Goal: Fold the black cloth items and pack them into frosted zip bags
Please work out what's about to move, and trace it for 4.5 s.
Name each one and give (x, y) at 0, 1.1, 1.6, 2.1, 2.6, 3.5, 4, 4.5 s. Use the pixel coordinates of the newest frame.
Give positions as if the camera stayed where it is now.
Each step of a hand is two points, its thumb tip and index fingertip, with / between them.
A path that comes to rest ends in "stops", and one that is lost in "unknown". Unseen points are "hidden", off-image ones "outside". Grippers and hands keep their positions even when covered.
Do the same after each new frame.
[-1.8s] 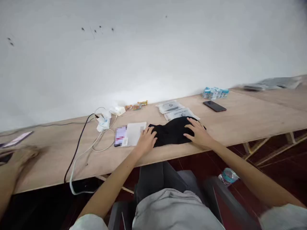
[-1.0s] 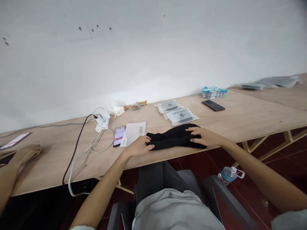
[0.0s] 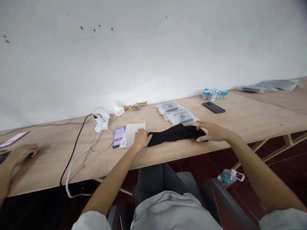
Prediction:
black cloth: (177, 134) (181, 134) (167, 134) (174, 135) (167, 137) (170, 134) (170, 133) (168, 136)
left hand: (151, 134)/(148, 136) (161, 135)/(155, 139) (147, 132)/(143, 135) (165, 137)/(165, 135) (157, 141)/(161, 138) (163, 129)/(160, 129) (151, 137)/(152, 135) (150, 139)/(152, 137)
right hand: (197, 139)/(197, 133) (184, 133)/(184, 133) (185, 129)/(182, 128) (185, 129)/(182, 128) (165, 135)/(162, 135) (190, 129)/(187, 127) (174, 128)/(170, 125) (174, 136)/(172, 137)

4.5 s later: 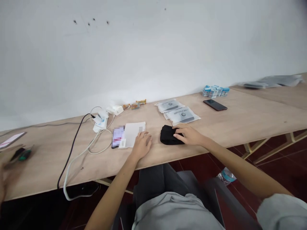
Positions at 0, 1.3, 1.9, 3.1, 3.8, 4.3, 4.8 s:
black cloth: (169, 135) (165, 135) (177, 134) (190, 130) (190, 130) (187, 133) (184, 130)
frosted zip bag: (133, 134) (132, 134) (133, 132) (154, 129) (159, 129) stops
left hand: (150, 139)/(152, 137) (145, 138)/(144, 136) (143, 137)/(141, 136) (152, 130)/(153, 130) (149, 134)/(148, 134) (144, 134)/(144, 136) (146, 133)/(146, 135)
right hand: (175, 135)/(172, 136) (160, 142)/(157, 137) (171, 136)/(172, 129) (161, 134)/(155, 131) (161, 141)/(156, 130) (194, 145)/(183, 127) (188, 136)/(182, 128)

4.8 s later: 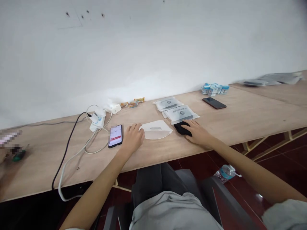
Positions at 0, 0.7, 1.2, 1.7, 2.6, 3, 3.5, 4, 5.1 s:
black cloth: (183, 129) (172, 140) (161, 136) (153, 132) (155, 132) (150, 130) (142, 120) (141, 118) (139, 117)
frosted zip bag: (156, 130) (156, 129) (155, 127) (153, 128) (148, 133) (145, 131) (138, 121) (138, 119) (137, 117)
left hand: (143, 132)/(143, 134) (148, 134)/(147, 135) (149, 136)/(149, 136) (150, 138)/(151, 139) (159, 138)/(156, 130) (150, 135)/(150, 127) (140, 125)/(141, 119) (138, 125)/(139, 118) (142, 124)/(141, 118)
right hand: (186, 135)/(180, 126) (184, 147)/(167, 134) (171, 142)/(158, 130) (154, 132)/(147, 128) (163, 137)/(157, 131) (155, 137)/(152, 129) (146, 127)/(145, 120) (165, 123)/(163, 117) (178, 123)/(177, 125)

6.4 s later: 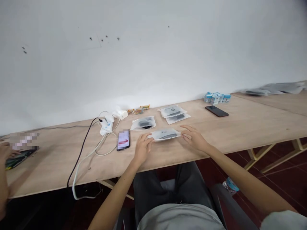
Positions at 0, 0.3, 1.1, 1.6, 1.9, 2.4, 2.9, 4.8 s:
frosted zip bag: (165, 135) (163, 134) (152, 136) (164, 134) (163, 131) (165, 138) (165, 137) (142, 138)
black cloth: hidden hidden hidden hidden hidden (170, 141) (170, 139) (181, 133)
left hand: (152, 140)/(155, 141) (159, 140)/(160, 140) (170, 138)/(171, 137) (157, 138)/(159, 138) (149, 138)/(151, 138) (159, 132)/(159, 132) (157, 132)/(158, 134) (152, 140)/(150, 138)
right hand: (183, 135)/(181, 136) (175, 136)/(172, 137) (173, 136)/(169, 137) (181, 131)/(177, 133) (182, 126)/(178, 127) (179, 134)/(179, 134) (175, 133)/(175, 133) (186, 131)/(186, 131)

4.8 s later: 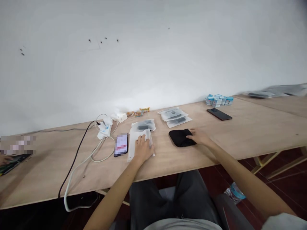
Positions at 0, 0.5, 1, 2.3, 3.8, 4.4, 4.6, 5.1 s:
black cloth: (182, 137) (186, 135) (185, 138) (184, 147) (177, 138) stops
left hand: (152, 145)/(149, 143) (151, 143)/(150, 139) (182, 145)/(179, 140) (164, 139)/(161, 138) (173, 145)/(167, 137) (171, 146)/(168, 139) stops
right hand: (187, 135)/(187, 136) (184, 124)/(181, 126) (186, 136)/(187, 133) (193, 131)/(194, 132) (182, 134)/(182, 130) stops

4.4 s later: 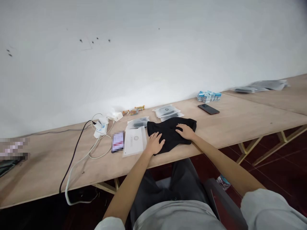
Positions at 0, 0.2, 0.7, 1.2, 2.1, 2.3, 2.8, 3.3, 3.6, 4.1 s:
left hand: (164, 140)/(162, 134) (164, 139)/(161, 134) (163, 139)/(161, 134) (166, 152)/(163, 145) (153, 136)/(151, 138) (153, 137)/(150, 138) (156, 146)/(154, 143) (150, 146)/(152, 148) (152, 138)/(149, 141) (150, 136)/(147, 134)
right hand: (176, 130)/(175, 127) (176, 130)/(175, 127) (177, 130)/(176, 127) (180, 147)/(178, 140) (184, 130)/(186, 131) (183, 132)/(184, 132) (185, 142)/(182, 136) (188, 139)/(186, 138) (188, 127)/(190, 130) (180, 123)/(180, 123)

